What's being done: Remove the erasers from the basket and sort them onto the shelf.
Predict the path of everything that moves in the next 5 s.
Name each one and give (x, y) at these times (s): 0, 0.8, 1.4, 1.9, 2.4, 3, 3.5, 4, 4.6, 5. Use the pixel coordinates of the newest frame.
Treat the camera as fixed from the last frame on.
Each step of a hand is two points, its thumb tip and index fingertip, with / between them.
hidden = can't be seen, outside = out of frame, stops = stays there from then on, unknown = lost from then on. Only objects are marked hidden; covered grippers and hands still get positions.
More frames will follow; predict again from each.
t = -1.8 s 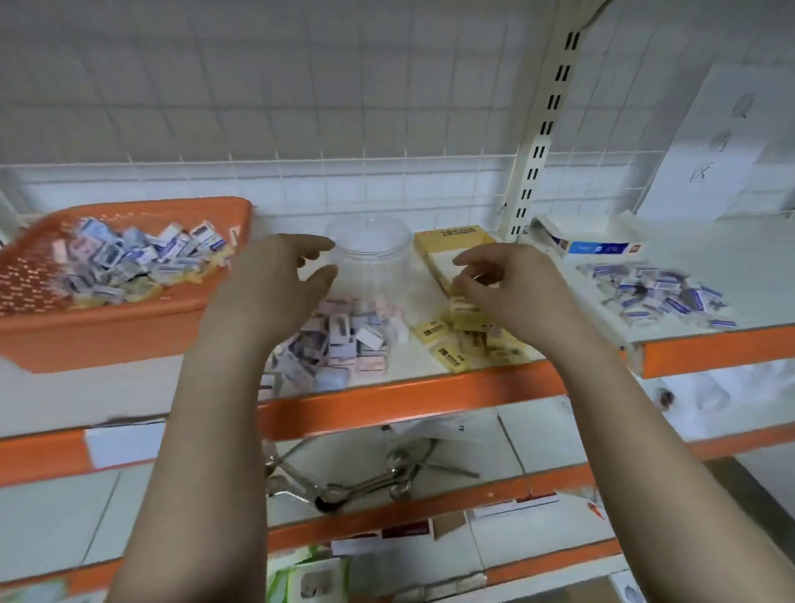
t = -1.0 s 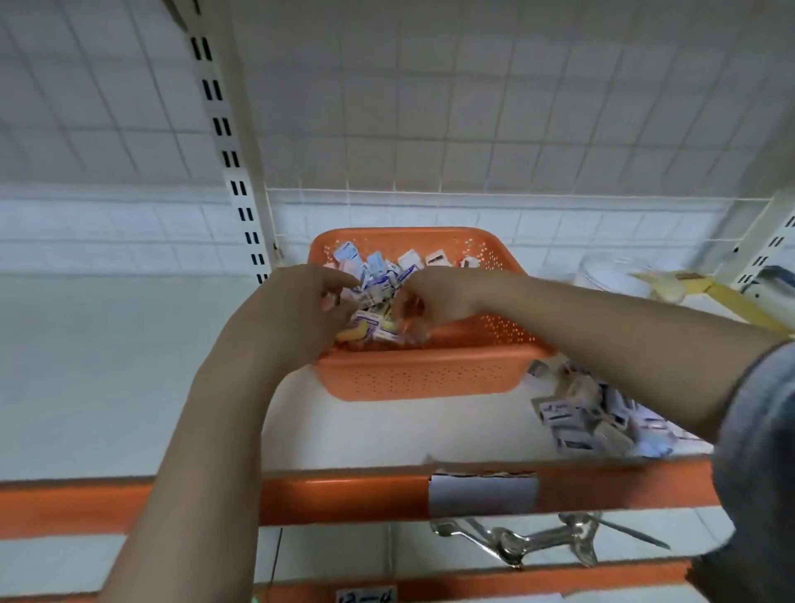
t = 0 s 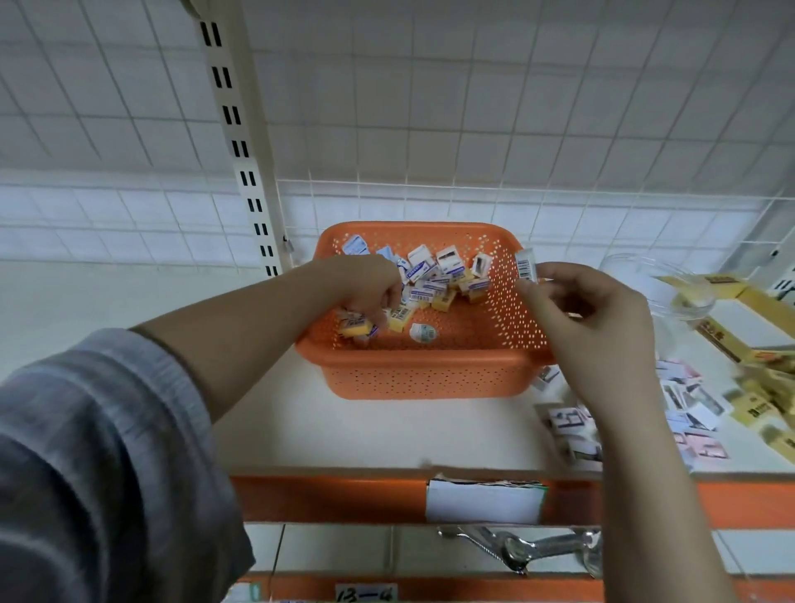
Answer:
white and blue eraser: (525, 266) (695, 310) outside outside outside outside hidden hidden hidden hidden
white and blue eraser: hidden (488, 271) outside outside outside outside hidden hidden hidden hidden
left hand: (388, 325)/(394, 305) (501, 265)/(497, 267) outside outside outside outside outside (471, 317)/(461, 271) (334, 289)/(345, 254) (327, 279)/(336, 249)
right hand: (519, 280)/(526, 269) (680, 325)/(689, 323) outside outside outside outside outside (648, 365)/(642, 314) (411, 335)/(384, 300) (412, 332)/(405, 316)

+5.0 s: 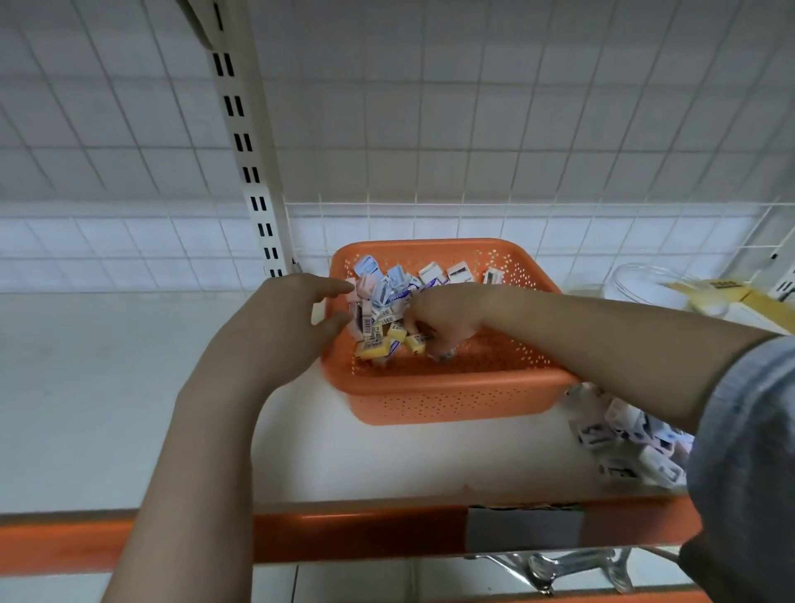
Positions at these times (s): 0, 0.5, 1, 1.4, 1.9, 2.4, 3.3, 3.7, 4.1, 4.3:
yellow eraser: (416, 341) (525, 276) (562, 310) (586, 323) (782, 428) outside outside outside outside outside
yellow eraser: (396, 333) (398, 330) (403, 328) (421, 286) (587, 395) outside outside hidden hidden hidden
left hand: (349, 303)/(355, 272) (389, 356)/(410, 314) (408, 346)/(415, 319) (447, 293)/(447, 303) (641, 426)/(631, 415) outside outside (769, 377)/(756, 349) (507, 331)/(494, 314) (429, 319)/(430, 304)
right hand: (429, 350)/(420, 333) (509, 297)/(519, 274) (543, 322)/(561, 287) (564, 328)/(580, 302) (761, 426)/(778, 399) outside outside outside (603, 307)/(585, 281) (495, 302)/(484, 278)

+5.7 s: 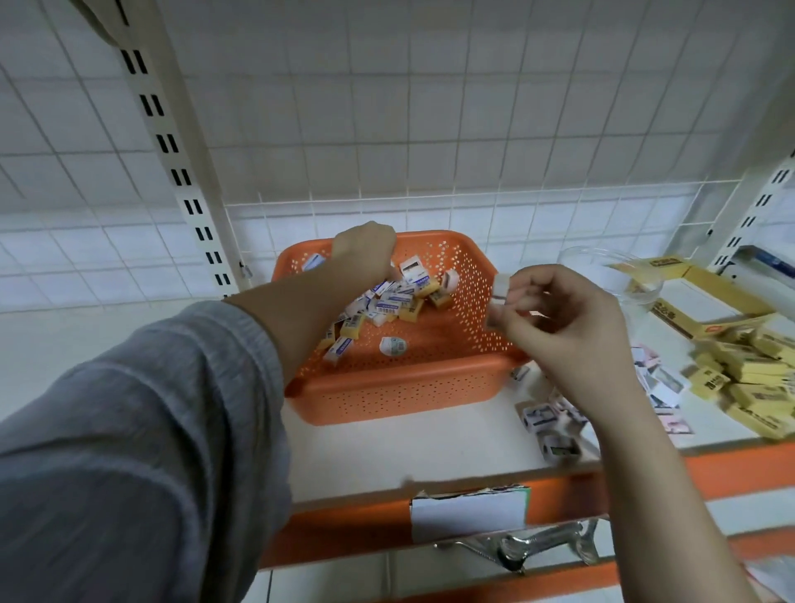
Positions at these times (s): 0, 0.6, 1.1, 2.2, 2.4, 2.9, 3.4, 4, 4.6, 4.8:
white and blue eraser: (499, 293) (601, 272) outside outside outside hidden hidden hidden hidden hidden
white pencil sharpener: hidden (438, 229) (626, 354) hidden hidden hidden hidden hidden hidden hidden
white pencil sharpener: (450, 281) (450, 281) (450, 281) hidden hidden hidden hidden (448, 273) (454, 257) (457, 250)
left hand: (402, 273)/(381, 259) (452, 221)/(448, 205) (650, 346)/(629, 323) outside outside outside (683, 286)/(671, 258) (334, 311)/(341, 291) (343, 307)/(350, 292) (368, 280)/(375, 270)
right hand: (480, 315)/(503, 296) (590, 278)/(607, 267) outside outside outside outside outside (435, 291)/(431, 264) (442, 274)/(444, 262) (453, 249)/(459, 245)

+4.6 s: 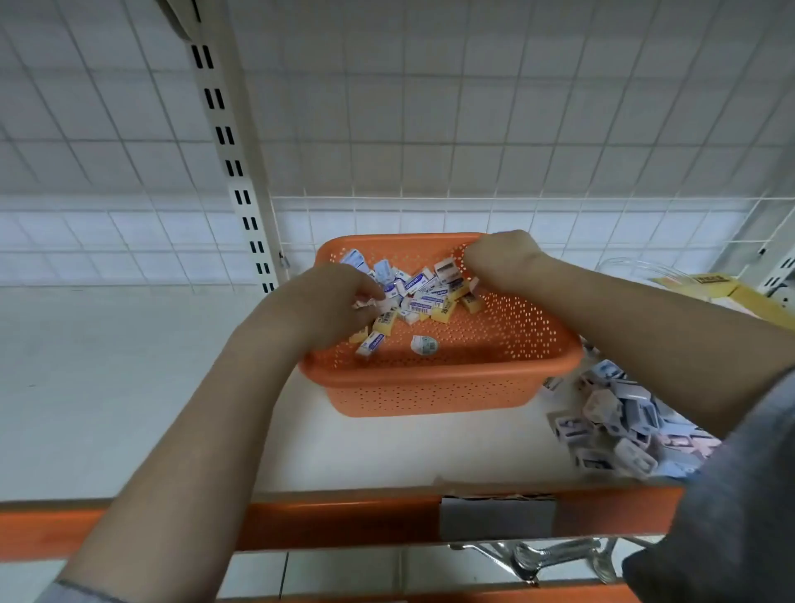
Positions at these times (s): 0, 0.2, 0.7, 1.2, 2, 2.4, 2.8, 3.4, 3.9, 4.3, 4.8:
white pencil sharpener: (492, 261) (495, 255) (548, 338) (574, 330) (634, 360) hidden hidden hidden hidden hidden hidden
white and blue eraser: hidden hidden hidden (453, 269) (535, 302) outside outside outside hidden hidden hidden
left hand: (382, 303)/(387, 289) (406, 279)/(412, 270) (426, 312)/(420, 292) (453, 269)/(437, 272) (538, 299)/(556, 284) outside outside outside outside outside/(779, 352) (417, 321)/(418, 301)
right hand: (477, 277)/(479, 265) (493, 254)/(499, 249) (543, 341)/(550, 326) (573, 334)/(588, 317) (658, 348)/(668, 346) outside outside outside outside outside (550, 309)/(550, 277)

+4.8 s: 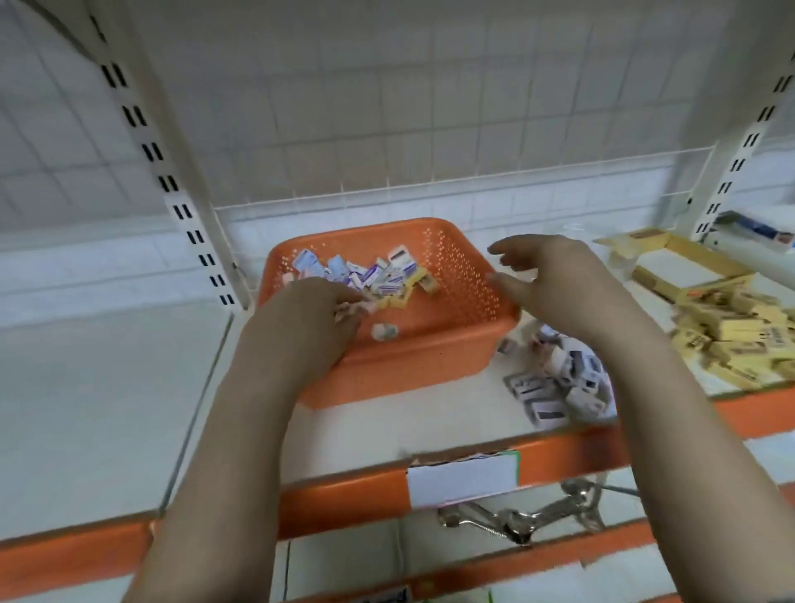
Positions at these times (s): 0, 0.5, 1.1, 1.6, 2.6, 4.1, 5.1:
white and blue eraser: hidden (381, 275) (417, 235) (452, 266) (702, 285) outside hidden
light blue pencil sharpener: (338, 266) (338, 266) hidden hidden (557, 305) (603, 319) hidden
left hand: (362, 305)/(363, 286) (323, 302)/(329, 286) (332, 274)/(336, 260) (340, 275)/(336, 262) (564, 315)/(553, 271) outside (693, 234)/(680, 220)
right hand: (485, 275)/(483, 246) (388, 295)/(390, 285) (412, 243)/(426, 239) (441, 275)/(453, 273) (682, 296)/(702, 295) outside outside

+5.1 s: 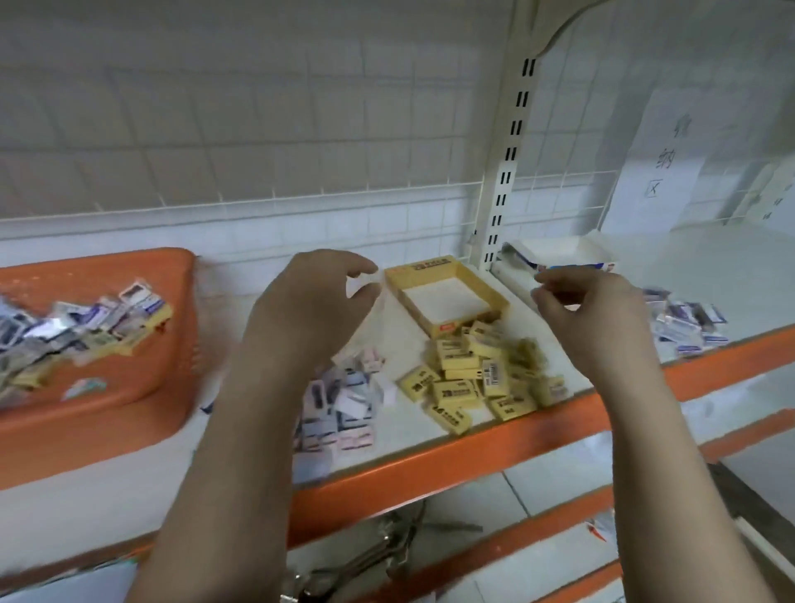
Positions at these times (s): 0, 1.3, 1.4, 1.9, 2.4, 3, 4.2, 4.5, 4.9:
white pencil sharpener: (134, 293) hidden hidden (84, 279) (90, 340) (248, 358) (305, 357) hidden hidden
white and blue eraser: hidden hidden hidden hidden (100, 299) (45, 294) (264, 312) (447, 306) (649, 293)
left hand: (377, 277)/(379, 260) outside outside (47, 307)/(67, 298) (95, 307)/(91, 303) (52, 308)/(59, 294) (262, 316)/(276, 298) (451, 308)/(459, 287) (656, 296)/(647, 279)
right hand: (540, 289)/(533, 277) (124, 286)/(129, 293) (121, 285)/(128, 295) (68, 292)/(57, 283) (64, 348)/(61, 320) (219, 368)/(241, 327) (381, 366)/(381, 339) (567, 366)/(566, 334) (753, 361)/(749, 332)

